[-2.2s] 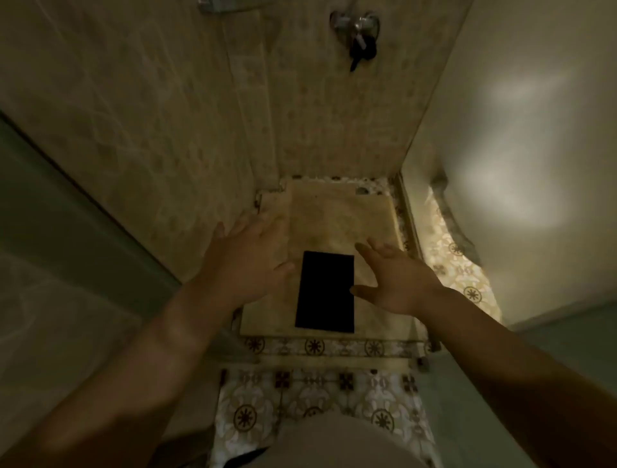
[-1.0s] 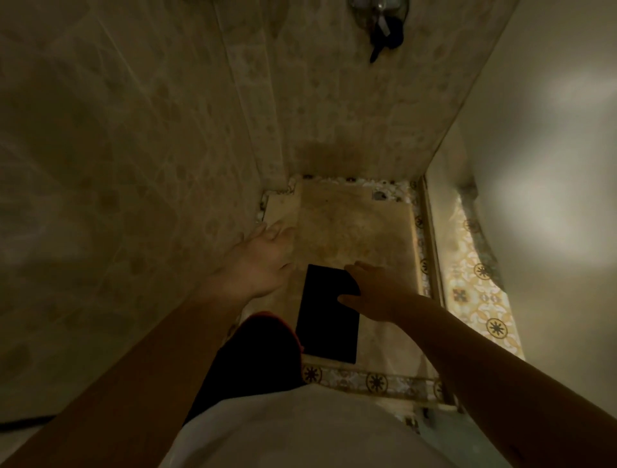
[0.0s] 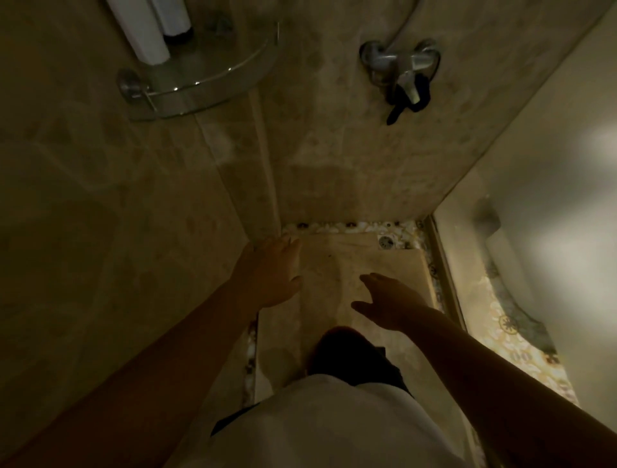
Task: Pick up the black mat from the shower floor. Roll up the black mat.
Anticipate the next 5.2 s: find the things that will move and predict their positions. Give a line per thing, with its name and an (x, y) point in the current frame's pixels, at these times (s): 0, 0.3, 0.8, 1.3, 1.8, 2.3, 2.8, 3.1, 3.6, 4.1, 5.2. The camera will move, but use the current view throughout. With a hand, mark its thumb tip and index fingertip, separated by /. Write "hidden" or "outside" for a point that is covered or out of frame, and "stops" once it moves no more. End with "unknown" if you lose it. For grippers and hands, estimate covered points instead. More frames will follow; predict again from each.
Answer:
left hand: (303, 271)/(299, 234) (330, 208)/(328, 180) (431, 161)/(444, 142) (514, 208)/(550, 215) (482, 273)/(515, 309) (460, 310)/(477, 353) (470, 324)/(475, 364) (442, 328)/(444, 360) (391, 349)/(393, 372) (371, 345)/(370, 359) (372, 355)/(367, 366)
right hand: (349, 303)/(359, 274) (353, 246)/(361, 227) (422, 197)/(435, 189) (475, 234)/(500, 251) (430, 285)/(435, 316) (405, 325)/(400, 355) (403, 317)/(395, 330) (389, 324)/(379, 340) (353, 342)/(351, 361) (339, 342)/(337, 358) (335, 356)/(334, 359)

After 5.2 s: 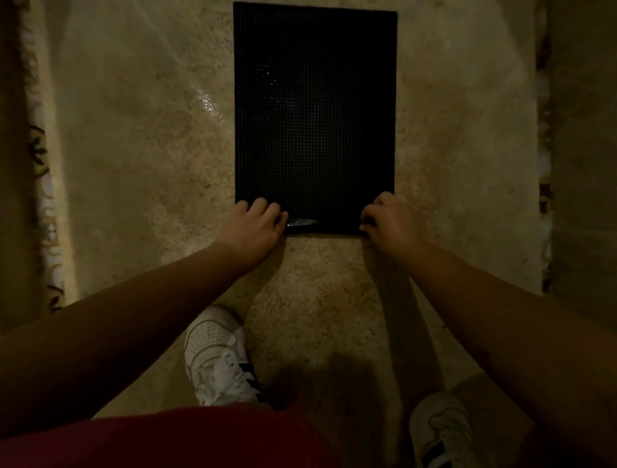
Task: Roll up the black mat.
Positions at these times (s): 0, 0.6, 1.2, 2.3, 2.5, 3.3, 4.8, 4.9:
black rubber mat: (315, 121) (315, 118) (315, 128) (314, 124) (315, 123) (313, 134) (315, 127) (315, 127)
left hand: (270, 233)/(283, 207) (273, 239)/(291, 208) (277, 228)/(284, 217) (275, 234)/(283, 202) (285, 228)/(284, 193) (271, 223)/(276, 210) (282, 201)/(299, 173) (281, 199)/(298, 173)
right hand: (363, 226)/(364, 220) (358, 232)/(365, 228) (361, 232)/(361, 221) (364, 217)/(366, 213) (363, 224)/(369, 211) (359, 223)/(363, 215) (359, 201)/(352, 187) (359, 200)/(353, 192)

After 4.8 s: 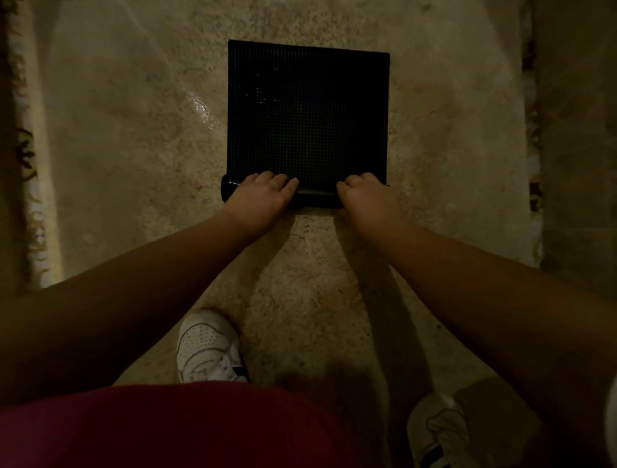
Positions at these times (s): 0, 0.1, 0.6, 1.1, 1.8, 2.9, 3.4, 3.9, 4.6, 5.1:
black rubber mat: (308, 129) (308, 128) (297, 162) (298, 158) (297, 151) (301, 165) (302, 161) (303, 157) (301, 182) (302, 180)
left hand: (275, 202)/(291, 174) (274, 200)/(290, 174) (284, 236)/(283, 218) (298, 228)/(289, 208) (287, 210)/(294, 193) (286, 217)/(290, 184) (285, 203)/(284, 171) (289, 194)/(290, 164) (278, 214)/(281, 191) (286, 213)/(286, 179)
right hand: (352, 201)/(345, 187) (352, 200)/(346, 192) (340, 231)/(340, 210) (338, 219)/(335, 200) (340, 207)/(338, 181) (341, 232)/(341, 204) (342, 207)/(339, 182) (353, 207)/(346, 177) (337, 237)/(342, 209) (349, 228)/(338, 197)

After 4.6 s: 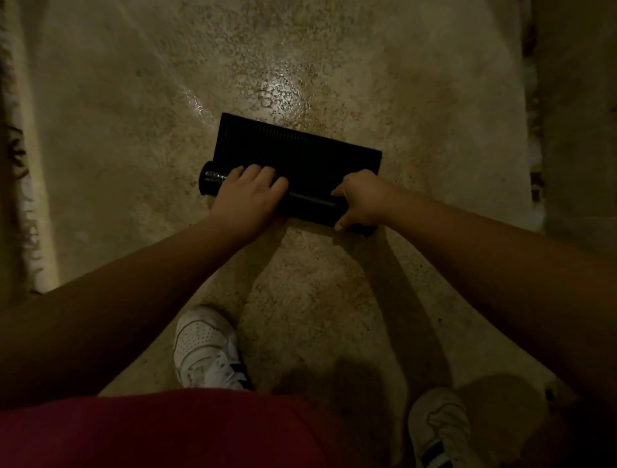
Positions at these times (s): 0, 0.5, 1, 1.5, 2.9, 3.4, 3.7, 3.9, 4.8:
black rubber mat: (296, 176) (297, 173) (296, 185) (297, 183) (294, 170) (299, 151) (299, 149) (299, 157) (286, 134)
left hand: (273, 209)/(276, 185) (282, 207)/(281, 173) (281, 210)/(282, 174) (289, 207)/(281, 178) (236, 182)/(229, 140) (236, 170)/(233, 125) (236, 162)/(232, 118) (234, 169)/(229, 123) (189, 124)/(181, 97)
right hand: (334, 231)/(339, 202) (346, 221)/(335, 190) (334, 225)/(331, 191) (343, 227)/(345, 190) (353, 200)/(359, 163) (360, 175)/(368, 138) (361, 179)/(368, 155) (362, 183)/(370, 152) (368, 137)/(366, 123)

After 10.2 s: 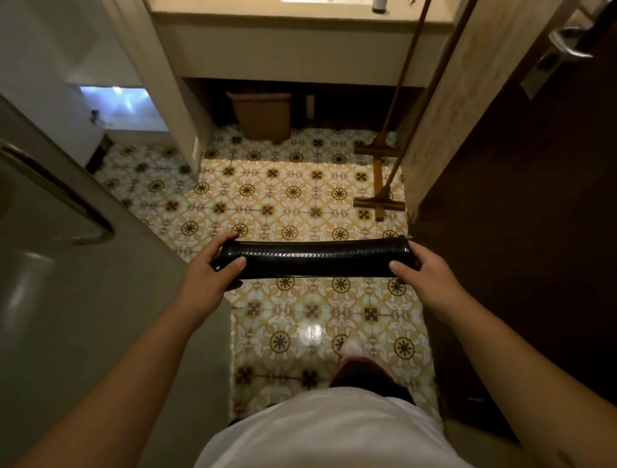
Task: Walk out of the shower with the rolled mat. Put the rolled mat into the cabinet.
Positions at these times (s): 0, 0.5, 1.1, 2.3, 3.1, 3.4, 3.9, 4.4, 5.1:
black rubber mat: (316, 259) (339, 174) (264, 116) (123, 87) outside outside outside outside (0, 11)
left hand: (242, 259)/(240, 234) (279, 182)/(272, 158) (220, 134)/(203, 117) (115, 118)/(91, 107) outside outside outside outside outside
right hand: (389, 264)/(387, 241) (394, 170)/(390, 156) (308, 104)/(303, 94) (137, 62)/(125, 60) (22, 76)/(13, 75) outside outside outside (34, 10)/outside

